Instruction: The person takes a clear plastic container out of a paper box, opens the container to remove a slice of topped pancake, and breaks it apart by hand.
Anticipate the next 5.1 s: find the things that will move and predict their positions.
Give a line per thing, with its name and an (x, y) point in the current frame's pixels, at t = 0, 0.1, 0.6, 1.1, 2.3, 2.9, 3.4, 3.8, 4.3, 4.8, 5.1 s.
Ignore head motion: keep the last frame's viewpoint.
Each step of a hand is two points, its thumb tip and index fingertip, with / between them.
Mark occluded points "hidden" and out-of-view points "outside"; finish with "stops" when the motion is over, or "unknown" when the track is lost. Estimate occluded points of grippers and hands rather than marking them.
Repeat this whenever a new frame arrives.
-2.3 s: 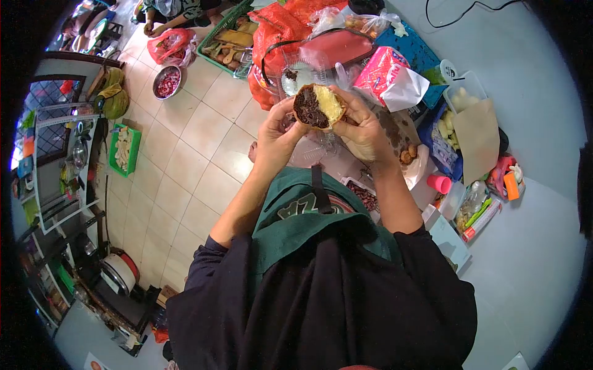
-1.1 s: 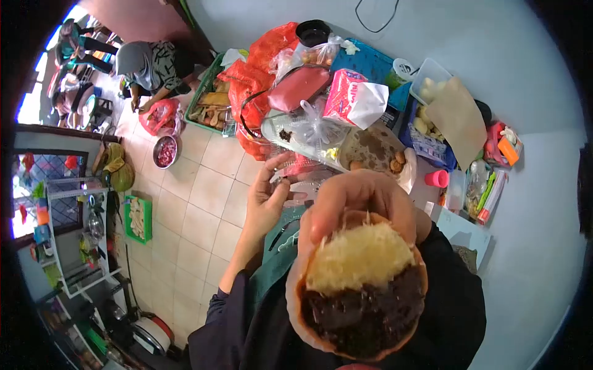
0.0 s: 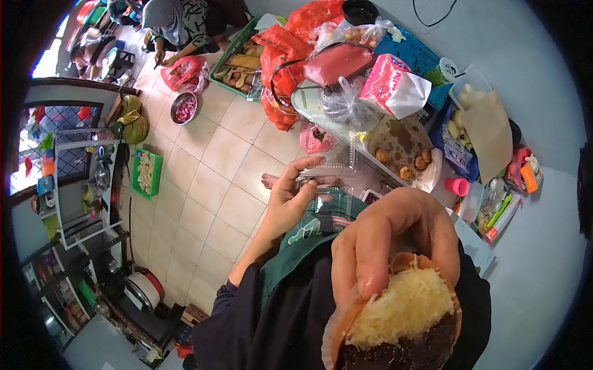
chocolate and cheese topped pancake: (398, 326) (375, 327) (189, 282) (97, 225) (110, 200) (109, 233) (113, 256) (118, 258) (143, 249) (171, 231) (179, 219)
clear plastic clamshell container: (328, 176) (321, 171) (262, 149) (189, 155) (127, 209) (119, 235) (115, 255) (120, 257) (140, 248) (177, 228) (183, 217)
left hand: (314, 182)/(319, 158) (305, 177)/(310, 153) (245, 156)/(250, 132) (180, 165)/(181, 145) (124, 215)/(121, 209) (120, 235)/(117, 239) (116, 254)/(114, 258) (122, 256)/(119, 258) (145, 247)/(142, 250) (180, 229)/(178, 235) (186, 215)/(184, 221)
right hand: (449, 299)/(357, 293) (429, 301)/(328, 287) (270, 282)/(163, 222) (116, 217)/(91, 196) (109, 194)/(106, 191) (107, 227)/(104, 225) (114, 254)/(107, 248) (118, 257)/(110, 250) (145, 245)/(137, 241) (169, 225)/(160, 224) (179, 212)/(171, 214)

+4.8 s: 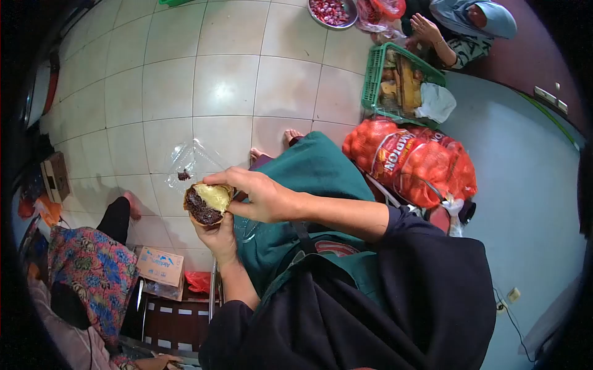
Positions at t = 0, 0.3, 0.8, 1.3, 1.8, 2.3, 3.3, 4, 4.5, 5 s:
chocolate and cheese topped pancake: (208, 203) (207, 147) (230, 140) (261, 125) (292, 112) (259, 134) (285, 227) stops
clear plastic clamshell container: (211, 190) (209, 142) (226, 135) (264, 123) (280, 121) (256, 124) (252, 122) (253, 126) (257, 144) (260, 145)
left hand: (227, 211)/(197, 197) (222, 153)/(199, 147) (244, 144)/(224, 137) (275, 136)/(253, 120) (278, 129)/(264, 107) (253, 131)/(242, 117) (251, 130)/(241, 117) (247, 132)/(238, 118) (253, 155)/(242, 135) (255, 155)/(245, 136)
right hand: (231, 205)/(207, 178) (224, 146)/(206, 128) (242, 140)/(230, 125) (272, 130)/(264, 111) (304, 125)/(301, 95) (283, 144)/(260, 110) (305, 216)/(260, 213) (309, 214)/(270, 207) (310, 218)/(277, 211) (310, 221)/(281, 210)

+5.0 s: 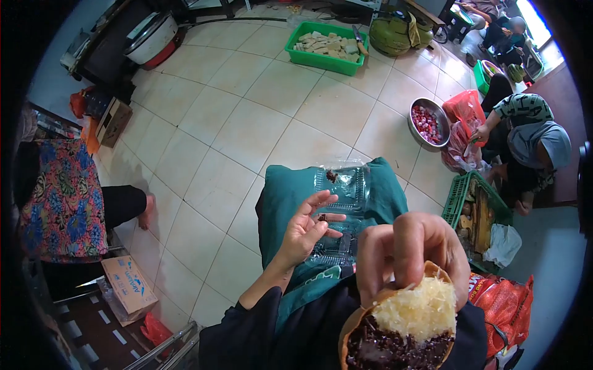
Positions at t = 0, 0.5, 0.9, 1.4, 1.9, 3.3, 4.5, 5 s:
chocolate and cheese topped pancake: (403, 324) (390, 299) (384, 249) (270, 67) (316, 1) outside outside outside
clear plastic clamshell container: (339, 213) (335, 209) (329, 200) (268, 103) (316, 11) outside outside outside
left hand: (326, 222)/(326, 191) (322, 219)/(321, 189) (315, 213)/(316, 182) (260, 108)/(258, 97) (301, 14)/(309, 7) outside outside outside
right hand: (453, 321)/(409, 277) (432, 287)/(393, 244) (436, 247)/(386, 180) (284, 70)/(280, 57) (324, 6)/(323, 1) outside outside outside

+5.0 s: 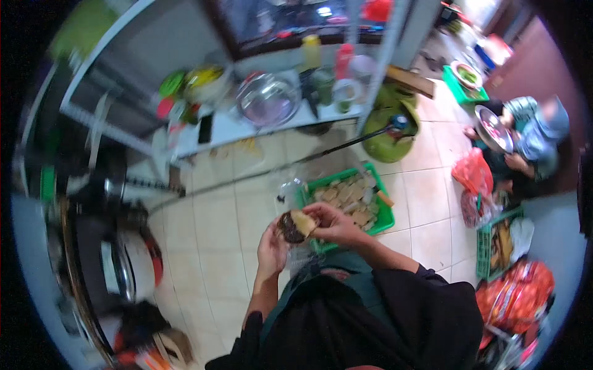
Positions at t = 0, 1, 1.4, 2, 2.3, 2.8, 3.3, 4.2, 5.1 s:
chocolate and cheese topped pancake: (296, 226) (345, 198) (319, 244) (278, 293) (277, 294) (279, 292) (279, 290) (282, 279) (281, 274)
clear plastic clamshell container: (298, 227) (341, 202) (313, 246) (274, 297) (274, 295) (275, 296) (276, 293) (281, 284) (283, 277)
left hand: (269, 225)/(287, 214) (329, 200)/(338, 191) (299, 244)/(308, 229) (268, 303)/(276, 282) (268, 299)/(273, 279) (261, 282)/(278, 282) (266, 279)/(280, 280) (268, 269)/(283, 269) (268, 265)/(283, 264)
right hand: (310, 233)/(303, 211) (346, 213)/(360, 193) (322, 259)/(335, 240) (288, 303)/(289, 286) (287, 303)/(285, 285) (290, 298)/(285, 282) (288, 293)/(282, 278) (293, 285)/(294, 270) (289, 285)/(291, 283)

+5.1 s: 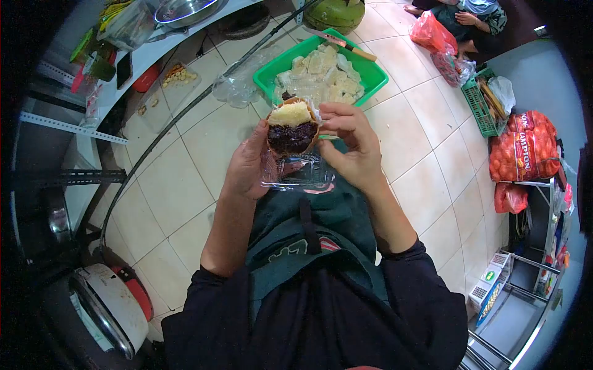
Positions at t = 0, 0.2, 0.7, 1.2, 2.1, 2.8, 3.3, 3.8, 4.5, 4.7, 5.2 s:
chocolate and cheese topped pancake: (293, 128) (292, 129) (292, 128) (294, 127) (301, 132) (302, 134) (301, 133) (299, 151) (290, 152) (291, 151) (295, 159)
clear plastic clamshell container: (299, 141) (299, 141) (297, 140) (299, 142) (303, 147) (303, 148) (302, 150) (299, 161) (293, 162) (294, 163) (295, 167)
right hand: (319, 143)/(325, 122) (321, 143)/(325, 132) (318, 144)/(323, 130) (317, 144)/(322, 126) (319, 151)/(326, 132) (318, 154)/(328, 138) (318, 149)/(331, 134) (318, 163)/(329, 146) (315, 156)/(314, 137) (315, 154)/(310, 136) (311, 139)/(304, 141)

